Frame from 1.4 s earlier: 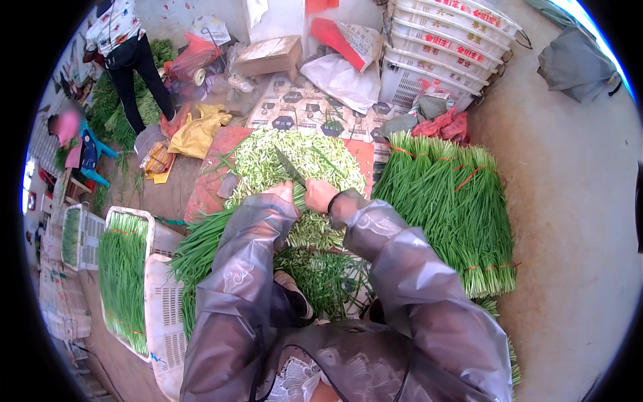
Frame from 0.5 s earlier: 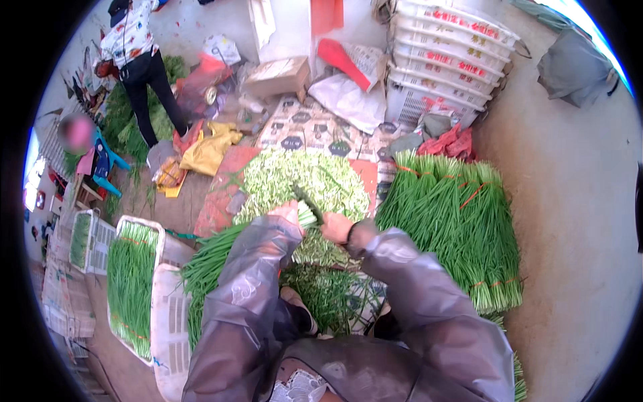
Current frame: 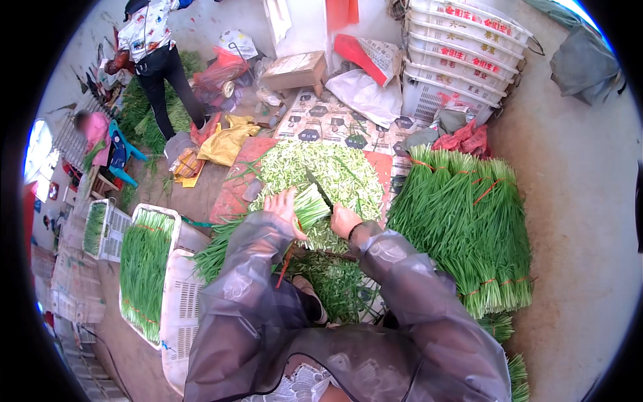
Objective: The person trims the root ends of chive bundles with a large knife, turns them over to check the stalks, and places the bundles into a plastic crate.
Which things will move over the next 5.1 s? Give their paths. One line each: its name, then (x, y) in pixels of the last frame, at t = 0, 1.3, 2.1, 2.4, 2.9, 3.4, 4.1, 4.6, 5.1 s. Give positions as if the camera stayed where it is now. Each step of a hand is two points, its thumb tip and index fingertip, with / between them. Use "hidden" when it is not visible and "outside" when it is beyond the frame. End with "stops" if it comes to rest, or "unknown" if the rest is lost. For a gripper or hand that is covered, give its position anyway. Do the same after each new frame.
large knife with black handle: (320, 190) hidden hidden hidden (303, 203) stops
chive bundle with orange band: (229, 239) (272, 259) (272, 283) (284, 268) (235, 244) (237, 244) (245, 239) (232, 254) (248, 249)
left hand: (300, 231)/(289, 191) (260, 277)/(242, 207) (243, 278)/(239, 229) (196, 273)/(200, 222) (185, 238)/(179, 217) (170, 245)/(175, 231) (174, 249)/(181, 234) (177, 253)/(181, 232) (182, 242)/(192, 231)
right hand: (333, 215)/(336, 214) (279, 264)/(283, 196) (279, 293)/(277, 224) (289, 270)/(294, 206) (345, 260)/(337, 228) (379, 232)/(378, 231) (310, 278)/(315, 275) (295, 300)/(281, 266) (338, 205)/(330, 196)

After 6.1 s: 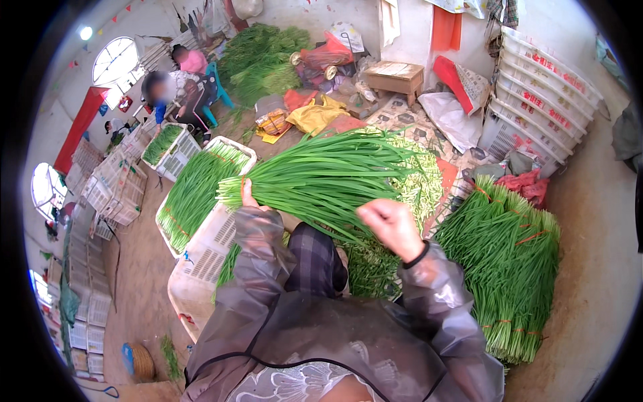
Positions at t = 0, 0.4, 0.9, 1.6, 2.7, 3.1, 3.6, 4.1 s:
chive bundle with orange band: (311, 183) (302, 185) (265, 197) (229, 220) (260, 283) (280, 297) stops
left hand: (248, 180)/(255, 171) (239, 188)/(244, 176) (248, 201)/(253, 179) (203, 259)/(211, 239) (250, 323)/(248, 307) (262, 327)/(256, 313) (263, 324)/(251, 309) (230, 320)/(230, 319)
right hand: (365, 209)/(370, 209) (322, 221)/(329, 228) (295, 243)/(299, 182) (250, 192)/(211, 174) (262, 292)/(243, 291) (260, 279)/(250, 270) (275, 241)/(265, 231) (303, 231)/(297, 223)

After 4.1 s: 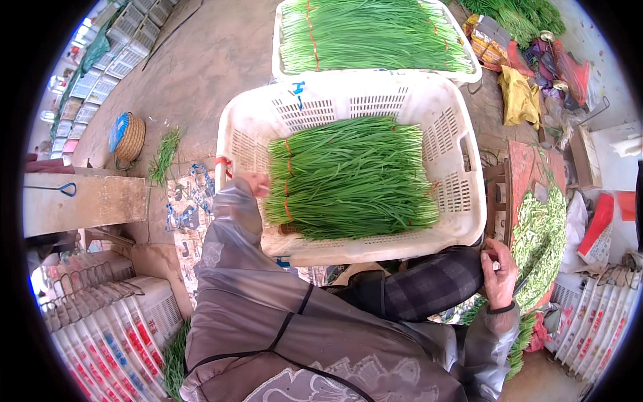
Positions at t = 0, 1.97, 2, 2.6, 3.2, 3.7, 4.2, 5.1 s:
chive bundle with orange band: (498, 337) (498, 337) (498, 337) (498, 336) (496, 348) (537, 341) (547, 315) (538, 199)
left hand: (274, 194)/(272, 185) (495, 271)/(496, 268) (491, 274)/(495, 270) (481, 280)/(494, 273) (482, 285)/(494, 276) (535, 333)/(562, 301) (557, 345)/(584, 310) (555, 257)/(577, 237)
right hand: (486, 255)/(489, 240) (391, 328)/(389, 325) (393, 329)/(392, 326) (507, 337)/(501, 352) (499, 358)/(501, 358) (521, 374)/(530, 365) (536, 354)/(566, 333) (508, 286)/(527, 283)

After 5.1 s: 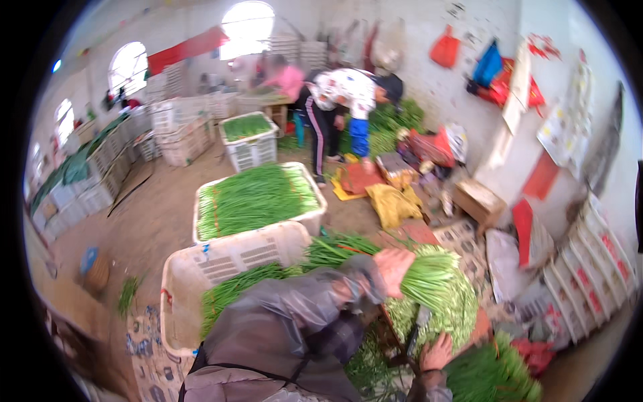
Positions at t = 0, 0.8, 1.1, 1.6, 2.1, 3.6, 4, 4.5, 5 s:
large knife with black handle: (419, 325) (419, 325) (419, 325) (419, 325) (453, 310) (445, 309) (446, 305) (445, 295) (432, 291)
chive bundle with orange band: (367, 261) (382, 269) (400, 268) (403, 273) (409, 280) (405, 275) (403, 271) (406, 272) (375, 263)
left hand: (407, 288)/(411, 259) (393, 301)/(405, 274) (399, 297)/(405, 273) (391, 286)/(398, 261) (393, 302)/(405, 279) (413, 315)/(422, 295) (415, 311)/(423, 296) (423, 312)/(431, 299) (420, 312)/(425, 303)
right hand: (426, 345)/(444, 332) (452, 344)/(452, 347) (462, 345)/(466, 340) (444, 325)/(448, 326) (436, 336)/(441, 335) (430, 338)/(431, 344) (433, 332)/(434, 338) (434, 323)/(433, 327) (426, 322)/(425, 325)

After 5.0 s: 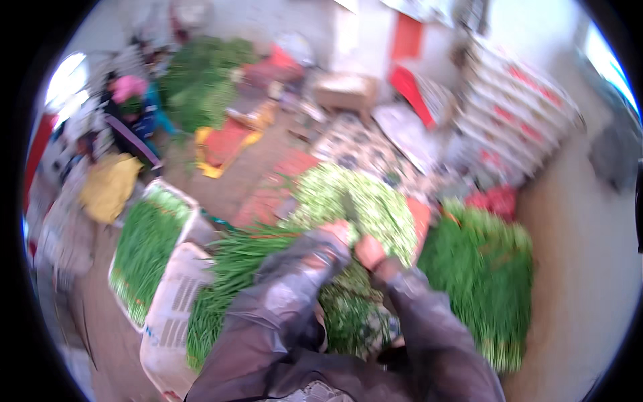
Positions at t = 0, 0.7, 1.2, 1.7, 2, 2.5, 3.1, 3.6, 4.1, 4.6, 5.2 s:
large knife with black handle: (351, 213) (361, 221) (367, 224) (373, 227) (380, 225) (379, 215) (379, 383) stops
chive bundle with orange band: (256, 249) (265, 249) (256, 254) (290, 239) (289, 246) (296, 234) (314, 269) (331, 323) (332, 335) (346, 336) (347, 355)
left hand: (353, 243)/(352, 230) (358, 225)/(356, 220) (360, 231)/(358, 224) (337, 262)/(335, 216) (315, 260)/(306, 230) (297, 247)/(280, 215) (306, 287)/(308, 223) (339, 331)/(332, 282) (341, 345)/(338, 294) (352, 347)/(351, 303) (354, 343)/(349, 292)
right hand: (366, 246)/(368, 249) (375, 249)/(379, 254) (373, 256)/(379, 258) (366, 254)/(370, 256) (381, 247)/(383, 250) (378, 236)/(382, 230) (317, 308)/(360, 235) (346, 352)/(387, 299) (369, 369)/(375, 367) (373, 347)/(378, 346) (373, 326)/(368, 324)

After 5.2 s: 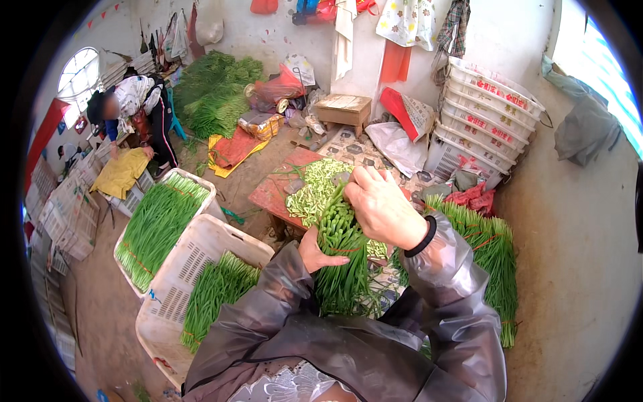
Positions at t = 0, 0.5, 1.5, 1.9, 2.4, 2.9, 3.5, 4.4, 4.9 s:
chive bundle with orange band: (344, 256) (337, 242) (323, 231) (299, 215) (295, 209) (295, 214) (299, 218) stops
left hand: (348, 261)/(343, 218) (339, 253)/(334, 214) (323, 226)/(319, 197) (247, 186)/(259, 181) (239, 189)/(253, 185) (250, 192)/(263, 189) (251, 192)/(266, 186) (244, 195)/(259, 190) (241, 196)/(254, 190)
right hand: (360, 204)/(356, 198) (438, 225)/(435, 225) (378, 221)/(386, 196) (419, 236)/(418, 230) (364, 236)/(359, 229) (325, 233)/(327, 236) (360, 275)/(355, 288) (411, 242)/(389, 249) (393, 241)/(391, 250)

